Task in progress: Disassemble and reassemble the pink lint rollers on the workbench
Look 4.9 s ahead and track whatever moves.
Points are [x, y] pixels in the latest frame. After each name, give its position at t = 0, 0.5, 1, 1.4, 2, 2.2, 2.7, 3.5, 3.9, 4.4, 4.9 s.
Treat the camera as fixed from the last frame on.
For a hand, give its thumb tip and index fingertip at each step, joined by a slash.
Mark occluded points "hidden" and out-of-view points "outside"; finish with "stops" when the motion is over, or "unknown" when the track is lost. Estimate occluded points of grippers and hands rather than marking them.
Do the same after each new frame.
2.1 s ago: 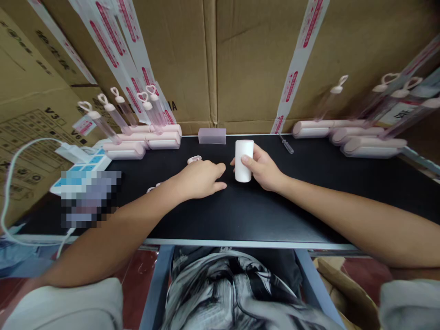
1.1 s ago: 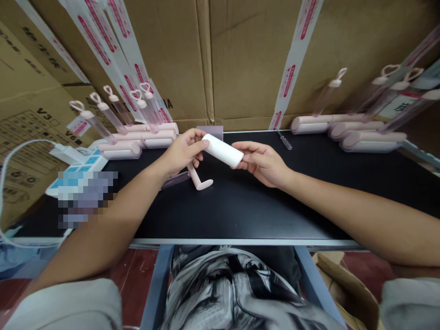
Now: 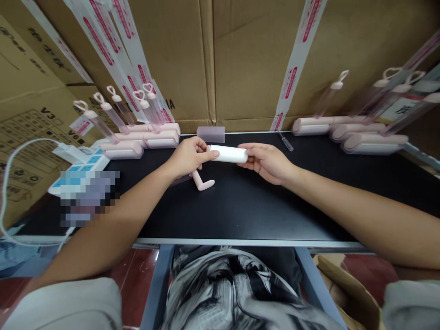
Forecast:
white adhesive paper roll: [228, 154] [227, 160] [225, 161] [225, 161] [225, 161] [225, 161] [226, 162] [192, 126] stops
round pink end cap: [209, 152] [209, 161] [200, 152] [210, 127] [213, 126] [212, 126] stops
round pink end cap: [247, 156] [245, 160] [246, 147] [221, 125] stops
pink roller bracket: [198, 180] [198, 180] [198, 180] [198, 180] [198, 180] [198, 180] [198, 180] [198, 180] [198, 180] [198, 180] [215, 157]
translucent handle tube: [181, 180] [181, 180] [181, 180] [181, 180] [181, 180] [181, 180] [181, 180] [181, 180] [181, 180] [181, 180] [205, 157]
left hand: [220, 157]/[206, 152] [215, 167]/[204, 164] [207, 159]/[201, 154] [211, 135]/[208, 129] [214, 134]/[211, 127] [215, 134]/[211, 126] [236, 155]/[232, 144] [194, 126]/[187, 109] [204, 119]/[189, 107] [192, 141]/[188, 140] [210, 166]/[209, 162]
right hand: [243, 152]/[240, 148] [236, 159]/[239, 153] [243, 149]/[243, 147] [222, 128]/[220, 129] [220, 129]/[217, 129] [220, 129]/[218, 128] [226, 127]/[226, 123] [228, 136]/[227, 128] [227, 138]/[226, 129] [232, 133]/[232, 127] [212, 147]/[214, 163]

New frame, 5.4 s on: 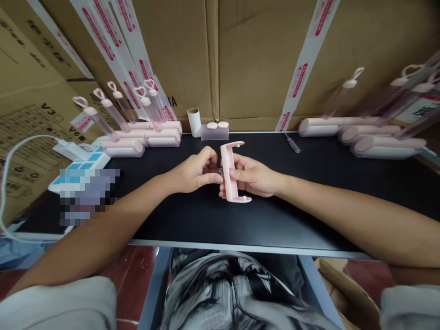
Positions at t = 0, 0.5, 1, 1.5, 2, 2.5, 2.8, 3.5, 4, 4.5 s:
pink roller bracket: [230, 173] [229, 184] [234, 187] [235, 159] [215, 149] [212, 141] [211, 141] [216, 144] stops
translucent handle tube: [217, 171] [215, 180] [206, 156] [175, 130] [178, 130] [178, 129] [181, 130] [222, 169] [219, 158] [219, 159]
pink heart-loop cap: hidden hidden hidden [174, 165] [176, 164] [175, 163] [177, 162] [189, 156] [198, 152] [208, 111]
left hand: [223, 181]/[212, 166] [223, 189]/[210, 183] [214, 161]/[199, 167] [183, 135]/[177, 134] [186, 136]/[181, 133] [186, 136]/[181, 133] [189, 136]/[189, 133] [212, 171]/[210, 168] [206, 155]/[203, 147] [208, 115]/[212, 103]
right hand: [228, 172]/[222, 168] [224, 184]/[218, 179] [223, 188]/[227, 188] [230, 154]/[237, 156] [216, 146]/[215, 145] [213, 136]/[214, 135] [210, 130]/[210, 131] [225, 167]/[230, 171] [225, 159]/[223, 166] [224, 163]/[223, 168]

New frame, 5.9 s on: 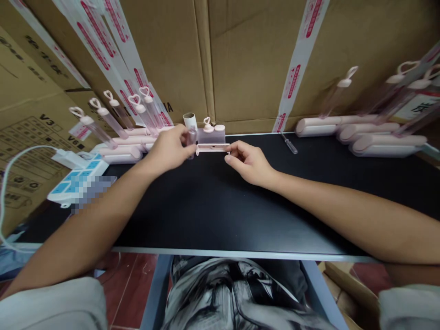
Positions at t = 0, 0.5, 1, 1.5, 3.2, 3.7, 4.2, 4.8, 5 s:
translucent handle tube: [192, 144] [187, 133] [189, 129] [192, 132] stops
pink lint roller with heart handle: [116, 148] [116, 148] [116, 148] [116, 148] [116, 148] [116, 149] [164, 160] [210, 158] [210, 160]
translucent purple roller cover: hidden hidden hidden hidden hidden [123, 159] [179, 174] [218, 172] [218, 173]
left hand: [195, 148]/[191, 140] [193, 137]/[189, 131] [194, 135]/[186, 121] [201, 144]/[192, 153] [170, 132]/[164, 137] [106, 131]/[94, 131] [142, 124]/[129, 126] unknown
right hand: [226, 158]/[226, 155] [231, 161]/[225, 146] [231, 160]/[222, 148] [231, 159]/[225, 150] [227, 162]/[227, 153] [228, 161]/[228, 156] [214, 191]/[214, 148] [218, 176]/[224, 159] [217, 177]/[223, 159]

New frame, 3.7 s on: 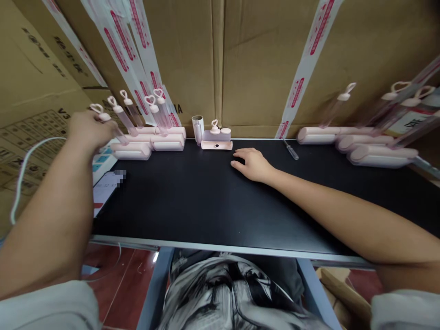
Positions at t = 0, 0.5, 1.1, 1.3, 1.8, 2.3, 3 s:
pink lint roller with heart handle: [126, 145] [180, 155] [217, 158] [217, 159] [222, 160] [205, 169] [208, 170]
translucent purple roller cover: [132, 155] [189, 170] [223, 171] [223, 173] [239, 165] [259, 130] [241, 137]
left hand: [119, 127]/[107, 126] [163, 122]/[149, 123] unknown
right hand: [232, 162]/[231, 158] [220, 188]/[221, 148] [226, 174]/[230, 160] [224, 175]/[230, 159] [225, 179]/[234, 152] [252, 138]/[261, 110] [239, 143]/[237, 130]

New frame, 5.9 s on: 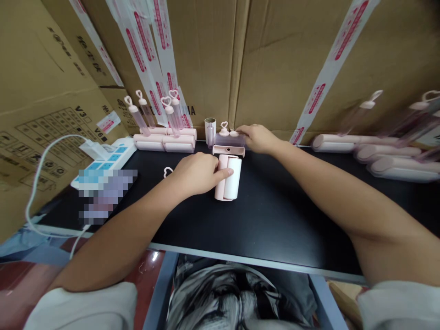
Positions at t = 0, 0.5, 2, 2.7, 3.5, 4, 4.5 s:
pink lint roller with heart handle: [221, 175] [221, 175] [253, 199] [258, 198] [218, 174] [230, 200] [230, 200]
translucent purple roller cover: [248, 141] [252, 140] [260, 142] stops
white adhesive paper roll: [233, 179] [232, 179] [303, 214] [288, 192] [279, 178] [270, 181] [271, 180]
left hand: [230, 171]/[213, 178] [230, 171]/[214, 179] [264, 205]/[244, 202] [262, 198]/[243, 200] [247, 196]/[235, 185] [248, 179]/[243, 165] [247, 183]/[232, 167]

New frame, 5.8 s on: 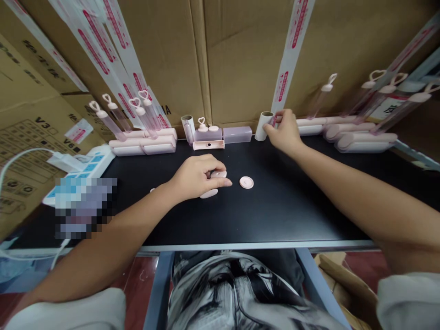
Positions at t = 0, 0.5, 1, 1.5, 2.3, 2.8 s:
round pink end cap: [246, 182] [243, 171] [242, 124] [242, 116] [248, 123] [247, 126]
left hand: [230, 184]/[222, 176] [229, 182]/[219, 171] [231, 183]/[220, 176] [231, 184]/[220, 177] [229, 182]/[219, 174] [224, 175]/[218, 170]
right hand: [262, 128]/[269, 117] [245, 172]/[239, 172] [240, 124]/[240, 123] [242, 118]/[237, 116] [247, 123]/[242, 123] [247, 129]/[241, 130]

